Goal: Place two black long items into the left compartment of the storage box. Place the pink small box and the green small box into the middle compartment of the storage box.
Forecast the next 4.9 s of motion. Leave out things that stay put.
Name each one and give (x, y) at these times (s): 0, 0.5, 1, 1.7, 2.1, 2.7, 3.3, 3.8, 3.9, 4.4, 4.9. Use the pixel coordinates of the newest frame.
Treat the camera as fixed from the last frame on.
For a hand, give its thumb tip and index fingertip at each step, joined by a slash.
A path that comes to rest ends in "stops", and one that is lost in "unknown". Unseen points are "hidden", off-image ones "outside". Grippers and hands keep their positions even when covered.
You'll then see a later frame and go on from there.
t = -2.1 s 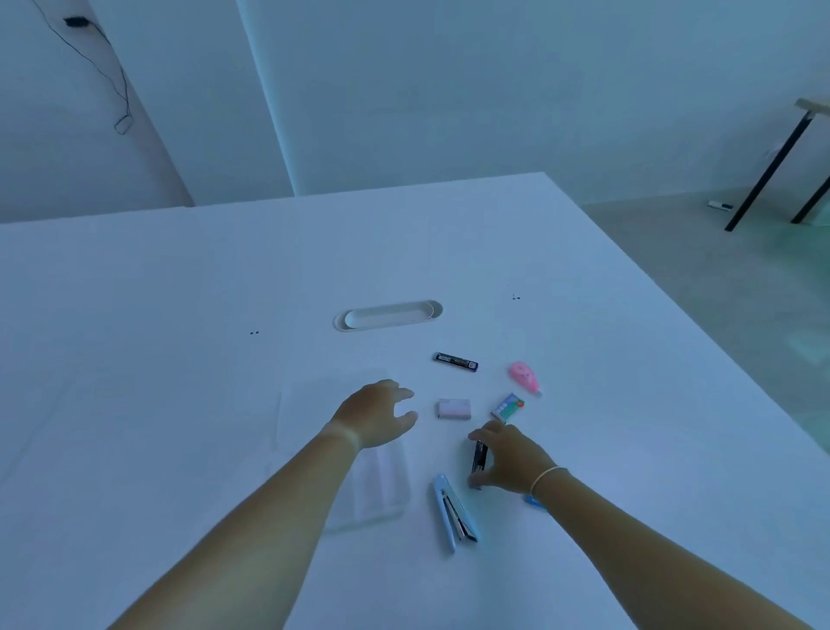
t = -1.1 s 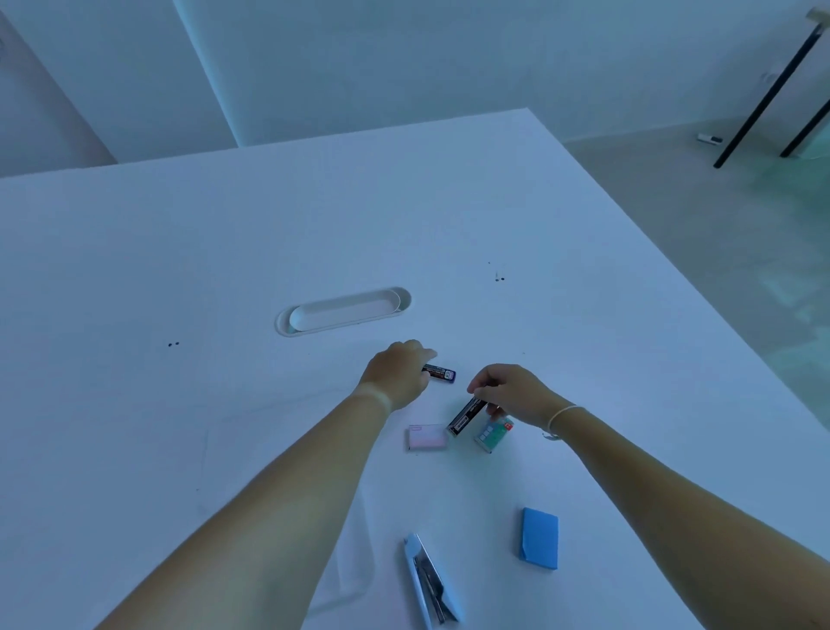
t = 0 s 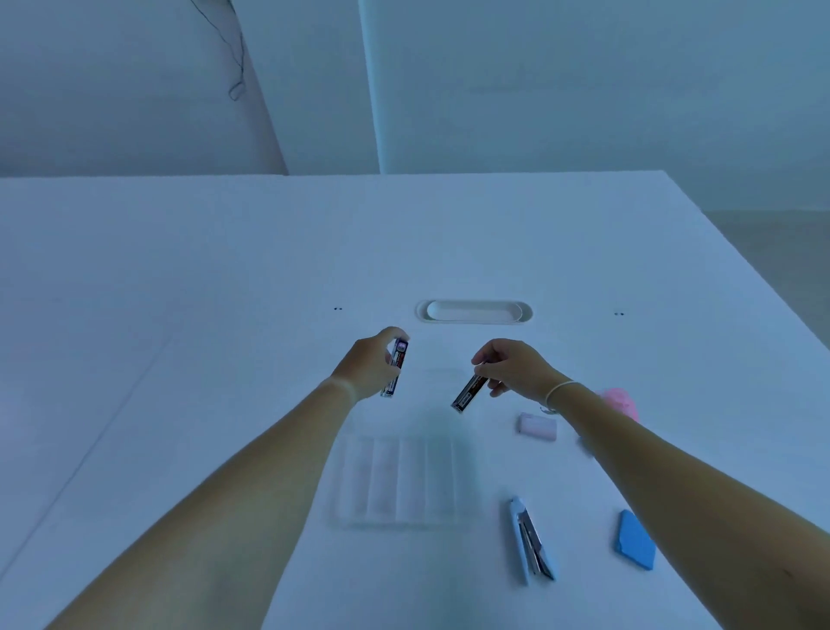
black pencil lead case: (469, 391) (414, 426) (408, 435) (383, 442) stops
black pencil lead case: (394, 368) (372, 431) (385, 474) stops
small pale pink box: (537, 426) (537, 426) (537, 426) (537, 426) (537, 426) (567, 421) (543, 399) (424, 413) (414, 422) (413, 443) (412, 463)
small green box: (622, 433) (622, 433) (622, 433) (622, 433) (623, 434) (624, 435) (604, 416) (485, 409) (469, 414) (447, 413) (436, 419)
left hand: (397, 363)/(415, 340) (369, 421)/(380, 403) (368, 427)/(383, 419) (379, 402)/(395, 399) (479, 408)/(493, 407) (561, 417)/(576, 403) (547, 400)/(551, 387) (426, 430)/(425, 422) (416, 441)/(415, 434) (422, 456)/(415, 453) (399, 449)/(410, 440)
right hand: (486, 371)/(484, 369) (420, 404)/(416, 403) (409, 415)/(413, 406) (450, 409)/(448, 402) (589, 432)/(586, 421) (616, 445)/(631, 425) (603, 426)/(609, 409) (485, 422)/(488, 400) (469, 428)/(470, 405) (444, 427)/(447, 404) (435, 431)/(436, 408)

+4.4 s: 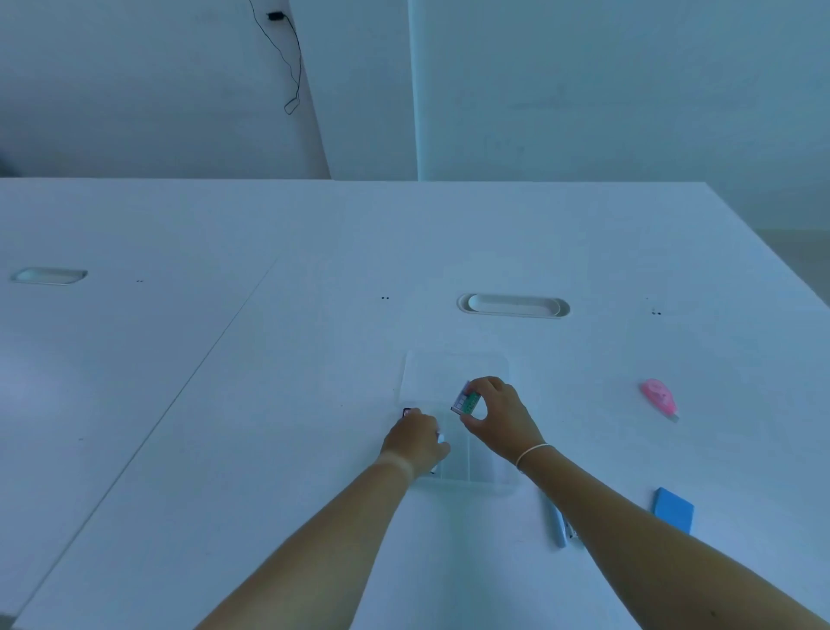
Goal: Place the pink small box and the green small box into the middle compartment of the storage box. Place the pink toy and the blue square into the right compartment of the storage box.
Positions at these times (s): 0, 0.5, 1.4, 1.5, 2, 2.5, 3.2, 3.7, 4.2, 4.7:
small pale pink box: (434, 429) (432, 448) (430, 461) stops
small green box: (466, 400) (455, 406) (435, 418) (431, 421) stops
pink correction tape: (659, 397) (659, 397) (659, 397) (659, 397) (659, 397) (659, 397) (659, 397) (663, 400) (642, 406) (559, 362)
blue square block: (673, 512) (673, 512) (673, 512) (673, 512) (673, 512) (673, 512) (696, 480) (738, 398) (713, 383) (631, 378)
left hand: (443, 440)/(435, 439) (421, 433)/(430, 427) (385, 416)/(404, 406) (382, 416)/(401, 402) (395, 410)/(409, 393) (466, 416)/(484, 399) (591, 414)/(607, 403) (652, 386)/(671, 379) (655, 394)/(635, 388) (570, 366)/(562, 353)
right hand: (464, 412)/(466, 391) (455, 416)/(456, 396) (435, 431)/(434, 407) (431, 434)/(430, 409) (438, 434)/(440, 406) (553, 434)/(559, 415) (676, 489)/(692, 480) (718, 402)/(725, 398) (696, 386)/(701, 379) (615, 375)/(621, 369)

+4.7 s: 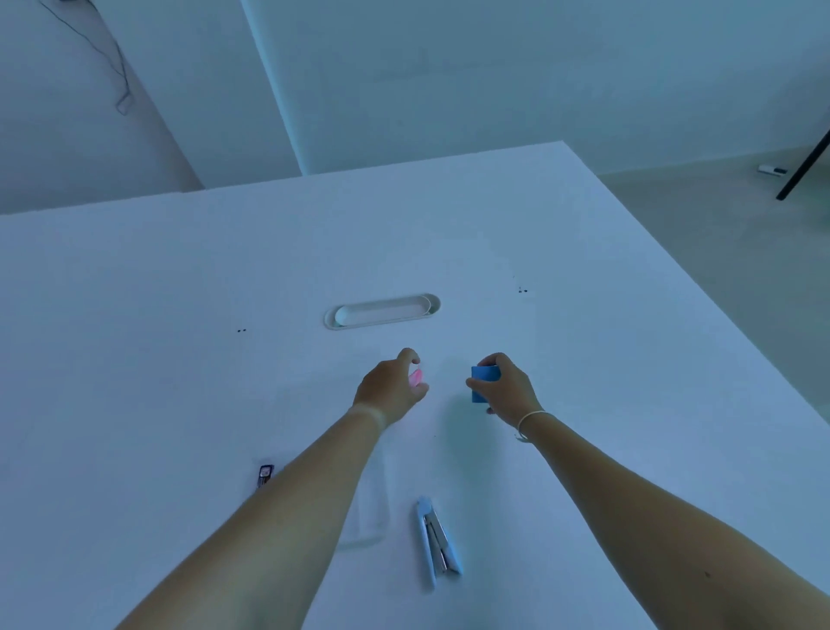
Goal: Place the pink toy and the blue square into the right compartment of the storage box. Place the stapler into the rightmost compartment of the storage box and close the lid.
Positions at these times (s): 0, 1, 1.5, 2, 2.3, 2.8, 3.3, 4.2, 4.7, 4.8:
pink correction tape: (416, 377) (310, 495) (312, 510) stops
blue square block: (484, 382) (340, 486) (338, 507) stops
light blue stapler: (437, 542) (437, 542) (437, 542) (437, 542) (437, 544) (388, 483) (363, 496) (361, 505) stops
left hand: (422, 382)/(416, 367) (319, 468)/(319, 454) (313, 479)/(324, 453) (297, 479)/(310, 449) (284, 482)/(294, 450) (269, 487)/(275, 455) (266, 487)/(271, 454) (246, 431)/(264, 437) (272, 467)/(276, 439) (279, 505)/(275, 449)
right hand: (471, 380)/(478, 370) (351, 461)/(352, 457) (346, 470)/(349, 471) (387, 459)/(387, 460) (415, 518)/(434, 488) (382, 454)/(391, 444) (364, 466)/(371, 457) (372, 440)/(365, 426) (369, 458)/(378, 427) (361, 490)/(384, 430)

